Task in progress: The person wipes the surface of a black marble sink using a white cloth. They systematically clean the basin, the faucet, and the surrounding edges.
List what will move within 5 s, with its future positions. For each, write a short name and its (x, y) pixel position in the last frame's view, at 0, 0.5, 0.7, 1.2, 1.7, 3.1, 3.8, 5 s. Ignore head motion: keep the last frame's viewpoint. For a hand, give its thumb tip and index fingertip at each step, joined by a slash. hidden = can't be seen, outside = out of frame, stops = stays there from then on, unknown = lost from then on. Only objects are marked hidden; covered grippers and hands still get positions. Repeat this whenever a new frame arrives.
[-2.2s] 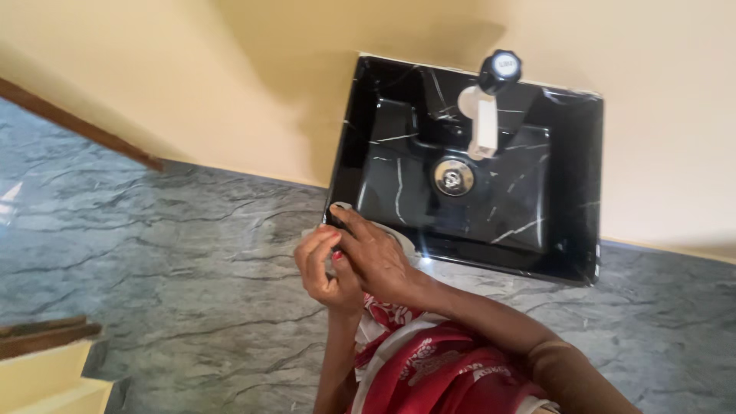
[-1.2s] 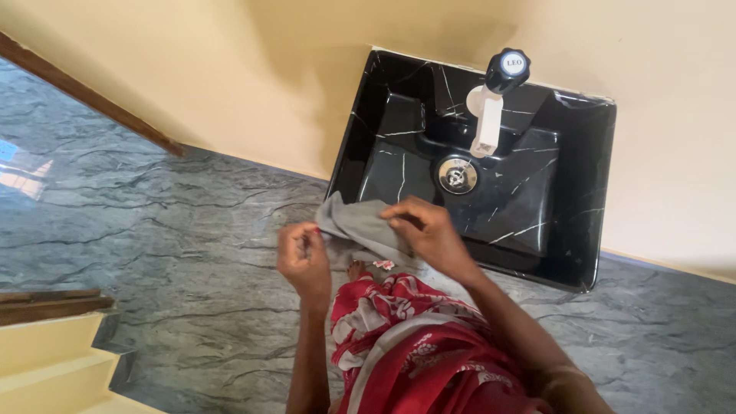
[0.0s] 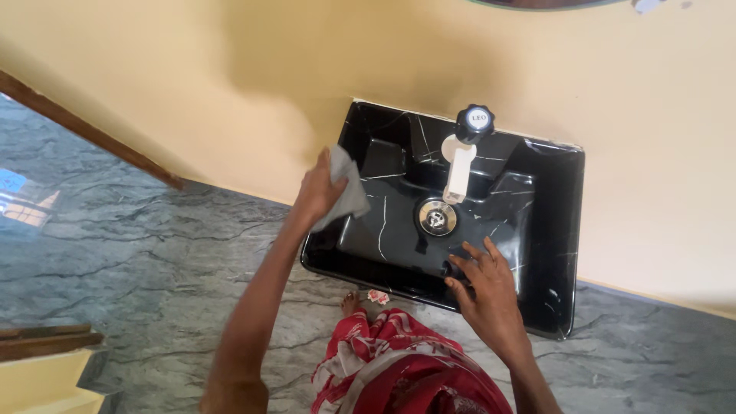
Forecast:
grey-white cleaning cloth: (345, 187) (352, 141) (353, 150) (332, 221) (422, 291) (403, 259) (377, 172) (472, 201)
left hand: (346, 179)/(323, 145) (356, 130)/(334, 126) (353, 149)/(338, 148) (327, 219)/(311, 218) (473, 311)/(461, 301) (412, 261)/(386, 274) (381, 196)/(384, 167) (481, 224)/(475, 225)
right hand: (448, 283)/(453, 260) (455, 283)/(462, 264) (456, 282)/(462, 266) (481, 294)/(486, 273) (528, 292)/(529, 286) (545, 289)/(538, 285) (547, 291)/(543, 287) (549, 292)/(547, 290)

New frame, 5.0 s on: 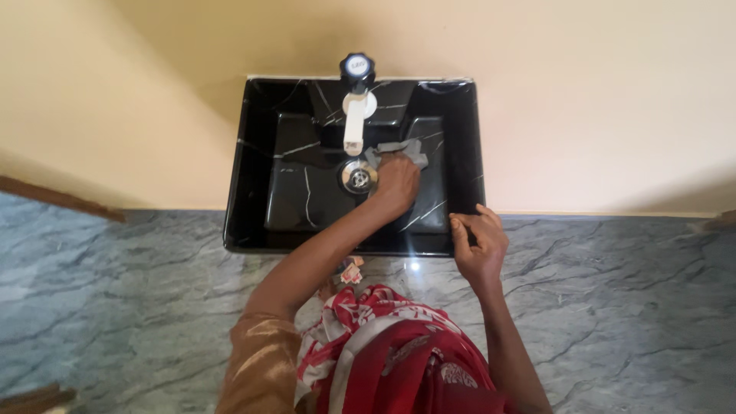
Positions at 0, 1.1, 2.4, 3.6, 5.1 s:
grey-white cleaning cloth: (398, 155) (303, 215) (311, 213) (326, 238) (257, 155)
left hand: (410, 175)/(406, 178) (307, 222)/(301, 227) (311, 213)/(307, 216) (333, 262)/(336, 238) (256, 162)/(253, 156)
right hand: (456, 217)/(454, 216) (420, 235)/(421, 224) outside (432, 221)/(435, 212) (440, 216)/(442, 212)

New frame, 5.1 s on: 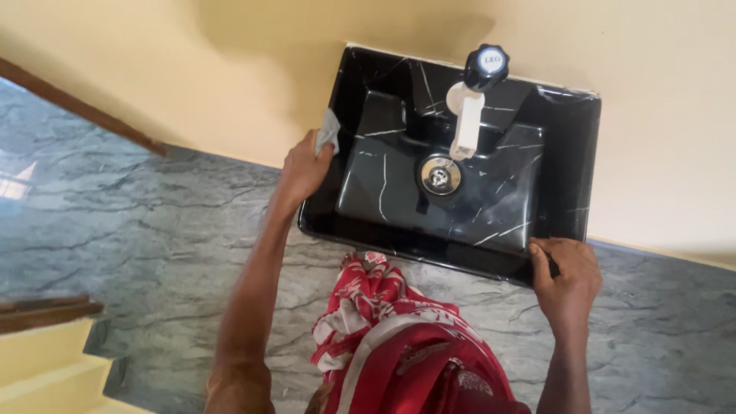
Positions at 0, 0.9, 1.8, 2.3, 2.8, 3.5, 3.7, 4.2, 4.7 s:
grey-white cleaning cloth: (328, 133) (412, 247) (509, 175) (467, 206) (360, 135) (482, 179) (420, 216) (367, 136) (479, 195)
left hand: (327, 142)/(321, 133) (501, 258)/(483, 260) (375, 210)/(369, 189) (374, 208)/(368, 191) (376, 203)/(369, 189) (377, 208)/(371, 194) (377, 210)/(372, 197) (386, 208)/(380, 197) (374, 207)/(371, 197)
right hand: (533, 245)/(536, 241) (515, 251)/(518, 250) (493, 208)/(504, 174) (474, 227)/(455, 203) (353, 152)/(355, 119) (482, 211)/(473, 173) (446, 242)/(414, 204) (368, 164)/(365, 130) (492, 217)/(479, 194)

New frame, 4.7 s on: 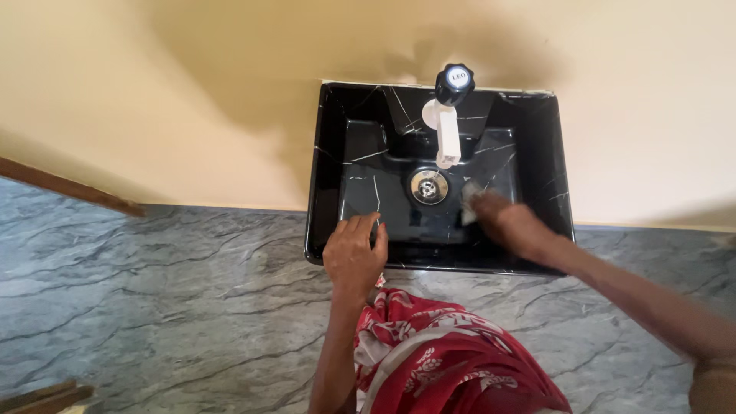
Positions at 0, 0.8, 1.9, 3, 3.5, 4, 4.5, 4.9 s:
grey-white cleaning cloth: (471, 201) (424, 273) (550, 123) (497, 149) (390, 217) (357, 133) (469, 206) (444, 223)
right hand: (487, 221)/(471, 201) (457, 291)/(419, 278) (551, 133)/(546, 119) (496, 187)/(481, 155) (426, 242)/(389, 232) (375, 159)/(359, 134) (491, 230)/(477, 213) (463, 246)/(443, 230)

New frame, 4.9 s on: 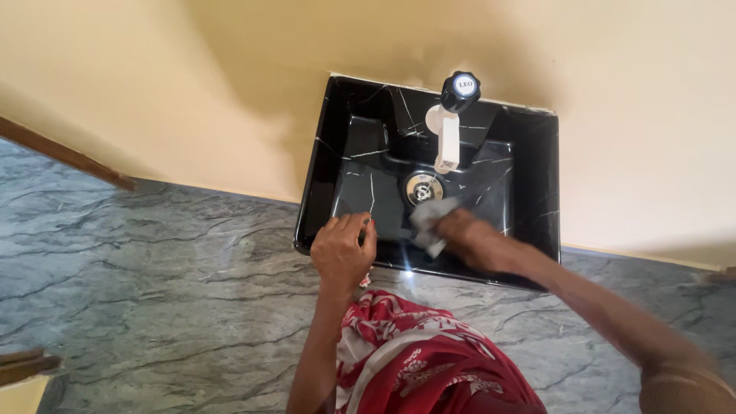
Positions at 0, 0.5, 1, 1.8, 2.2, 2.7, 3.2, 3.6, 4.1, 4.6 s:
grey-white cleaning cloth: (432, 223) (393, 234) (318, 186) (368, 159) (381, 168) (484, 206) (361, 149) (465, 242) (394, 237) (548, 240)
left hand: (370, 222)/(367, 219) (314, 227)/(304, 208) (289, 234)/(283, 195) (299, 247)/(325, 224) (305, 248)/(330, 221) (298, 245)/(322, 220) (295, 249)/(321, 221) (290, 245)/(317, 219) (302, 241)/(320, 213) (300, 240)/(317, 213)
right hand: (448, 247)/(431, 230) (413, 252)/(396, 237) (336, 202)/(318, 190) (380, 181)/(370, 166) (393, 191)/(376, 171) (475, 225)/(468, 208) (375, 180)/(352, 149) (462, 263)/(458, 246) (383, 273)/(379, 251) (541, 259)/(553, 240)

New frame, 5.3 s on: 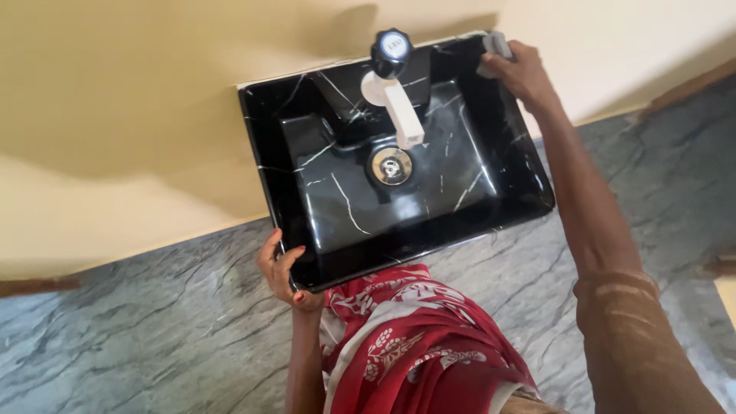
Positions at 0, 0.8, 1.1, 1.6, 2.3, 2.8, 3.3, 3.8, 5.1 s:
grey-white cleaning cloth: (495, 53) (548, 209) (483, 212) (446, 103) (439, 192) (299, 138) (402, 219) (419, 185) (392, 252)
right hand: (486, 60)/(488, 61) (530, 225)/(551, 206) (464, 246)/(465, 217) (462, 133)/(452, 95) (459, 207)/(430, 194) (321, 155)/(300, 133) (428, 230)/(404, 226) (444, 197)/(419, 191) (415, 268)/(386, 249)

